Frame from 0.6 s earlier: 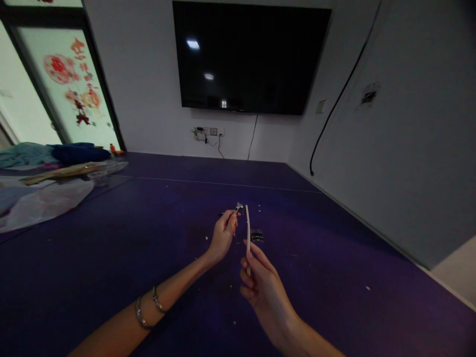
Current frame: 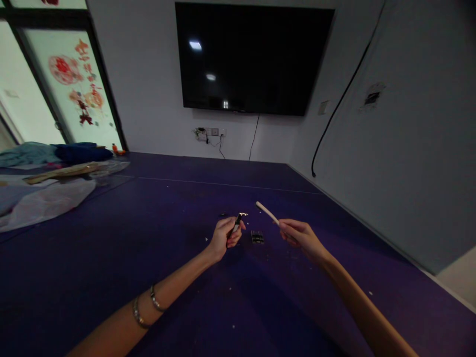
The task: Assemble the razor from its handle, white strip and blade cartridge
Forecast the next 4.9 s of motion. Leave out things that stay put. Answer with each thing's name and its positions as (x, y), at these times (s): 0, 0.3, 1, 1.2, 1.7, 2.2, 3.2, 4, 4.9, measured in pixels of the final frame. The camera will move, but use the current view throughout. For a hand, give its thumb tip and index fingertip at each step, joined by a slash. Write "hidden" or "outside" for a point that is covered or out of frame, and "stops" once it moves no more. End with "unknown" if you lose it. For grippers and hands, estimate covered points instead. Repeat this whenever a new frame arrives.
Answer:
white toothbrush-like strip: (273, 218) (269, 226) (273, 222) (274, 220) (266, 225) (267, 225) (271, 217) (248, 239) (248, 242)
left hand: (237, 218)/(243, 229) (239, 220)/(244, 231) (243, 221)/(243, 221) (246, 222)/(245, 223) (247, 223)/(251, 224) (248, 223)/(253, 226) (246, 223)/(248, 220) stops
right hand: (280, 225)/(275, 225) (276, 232)/(271, 233) (280, 228)/(275, 230) (280, 227)/(275, 227) (272, 231)/(267, 230) (272, 231)/(266, 228) (276, 226)/(270, 224) (248, 256)/(245, 251) (245, 257)/(243, 254)

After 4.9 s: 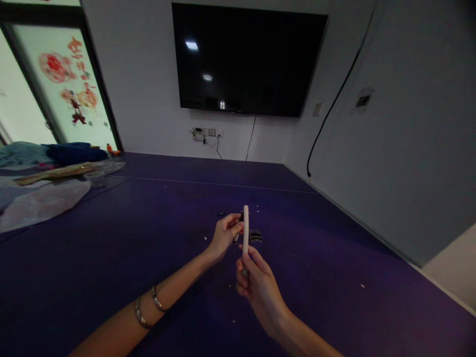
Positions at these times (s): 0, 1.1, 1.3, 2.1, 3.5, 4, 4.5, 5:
black and silver razor handle: (239, 226) (239, 230) (237, 231) (237, 227) (232, 231) (233, 237) (234, 239) (236, 242)
white toothbrush-like strip: (246, 239) (244, 238) (242, 243) (246, 241) (253, 215) (254, 218) (255, 221) (251, 224)
left hand: (245, 223)/(244, 218) (246, 225)/(245, 220) (245, 225)/(245, 220) (243, 224)/(243, 219) (235, 223)/(236, 223) (240, 229)/(241, 227) (241, 231)/(242, 230) (242, 233)/(243, 232)
right hand: (244, 254)/(242, 252) (242, 254)/(239, 251) (242, 254)/(239, 252) (244, 256)/(241, 253) (259, 214)/(262, 223) (258, 218)/(264, 229) (259, 220)/(265, 231) (257, 222)/(262, 231)

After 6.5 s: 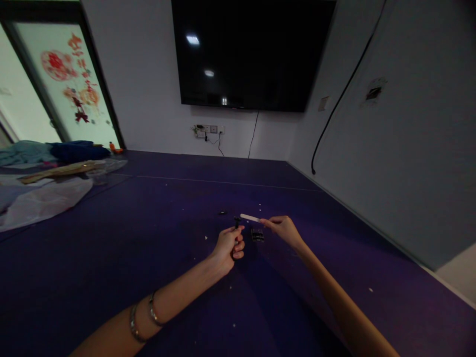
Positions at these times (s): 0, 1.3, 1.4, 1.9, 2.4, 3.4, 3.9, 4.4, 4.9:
black and silver razor handle: (235, 237) (231, 217) (230, 217) (232, 220) (233, 221) (232, 222) (233, 227) (245, 231) (246, 230)
white toothbrush-like strip: (257, 220) (248, 249) (247, 251) (248, 255) stops
dark razor blade cartridge: hidden hidden hidden hidden hidden (254, 223) (252, 220) (249, 214) (248, 214)
left hand: (243, 229)/(244, 227) (237, 211)/(240, 207) (237, 211)/(240, 207) (239, 214)/(242, 211) (239, 216)/(242, 213) (239, 217)/(241, 214) (239, 221)/(241, 217) (249, 233)/(249, 228) (250, 234)/(249, 228)
right hand: (261, 221)/(264, 229) (247, 244)/(251, 248) (246, 247)/(250, 250) (246, 247)/(251, 251) (259, 234)/(256, 232) (264, 226)/(256, 223) (260, 225)/(254, 220) (256, 220)/(253, 215) (256, 218)/(251, 216)

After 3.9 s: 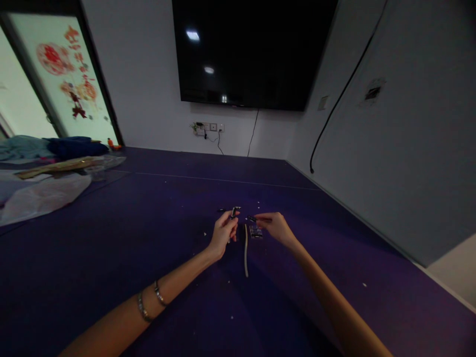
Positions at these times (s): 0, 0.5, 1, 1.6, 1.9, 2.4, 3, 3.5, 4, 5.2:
black and silver razor handle: (232, 223) (243, 227) (244, 227) (245, 227) (245, 227) (245, 229) (246, 228) (232, 217) (234, 223) (239, 238)
dark razor blade cartridge: (251, 217) (248, 211) (246, 211) (246, 212) (246, 212) (247, 213) (247, 211) (228, 201) (226, 204) (238, 225)
left hand: (238, 218)/(240, 213) (247, 229)/(247, 224) (249, 230)/(248, 225) (249, 230)/(248, 225) (249, 230)/(248, 225) (251, 231)/(249, 225) (252, 228)/(252, 225) (240, 213)/(237, 210) (240, 216)/(237, 214) (214, 203)/(219, 208)
right hand: (258, 222)/(253, 217) (255, 216)/(251, 212) (254, 215)/(250, 213) (255, 215)/(249, 213) (255, 216)/(251, 214) (256, 216)/(254, 215) (256, 214)/(255, 210) (236, 236)/(244, 238) (237, 234)/(239, 233) (239, 247)/(242, 255)

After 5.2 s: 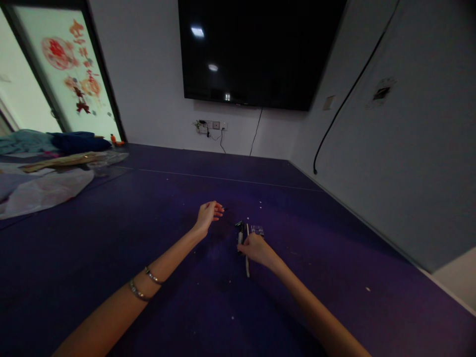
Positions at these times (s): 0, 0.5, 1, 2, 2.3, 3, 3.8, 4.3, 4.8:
dark razor blade cartridge: (224, 209) (224, 209) (224, 209) (224, 208) (228, 205) (249, 219) (250, 222) (248, 221) (246, 220)
left hand: (217, 202)/(221, 207) (218, 205)/(221, 208) (213, 207)/(216, 209) (221, 209)/(222, 210) (224, 208)/(225, 209) (242, 222)/(244, 222) (244, 223)/(245, 222) (246, 223)/(248, 223) (243, 216)/(243, 217)
right hand: (240, 246)/(243, 255) (250, 231)/(252, 239) (260, 239)/(256, 221) (262, 235)/(259, 223) (265, 228)/(264, 219) (256, 224)/(254, 218) (252, 222)/(250, 217) (248, 227)/(243, 219) (245, 230)/(246, 222)

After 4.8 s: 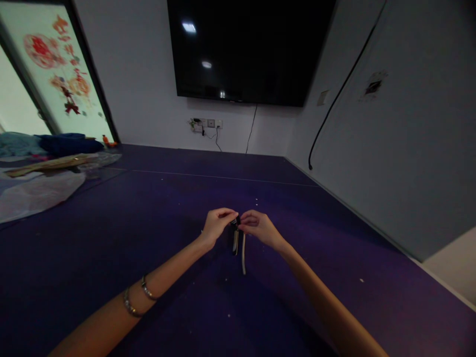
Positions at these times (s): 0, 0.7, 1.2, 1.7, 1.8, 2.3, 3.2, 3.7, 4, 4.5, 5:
dark razor blade cartridge: (238, 218) (243, 216) (256, 221) (255, 224) stops
left hand: (238, 214)/(238, 215) (239, 218)/(240, 220) (250, 233)/(251, 225) (254, 236)/(251, 229) (254, 236)/(251, 229) (254, 236)/(251, 229) (254, 236)/(252, 230) (254, 236)/(251, 230) (254, 236)/(252, 230) (254, 235)/(253, 230) (249, 227)/(246, 225)
right hand: (239, 227)/(241, 220) (249, 218)/(248, 215) (261, 221)/(259, 219) (258, 225)/(256, 225) (258, 226)/(256, 225) (258, 226)/(255, 226) (259, 227)/(256, 228) (259, 227)/(255, 229) (259, 227)/(255, 228) (262, 223)/(257, 223) (269, 220)/(265, 219)

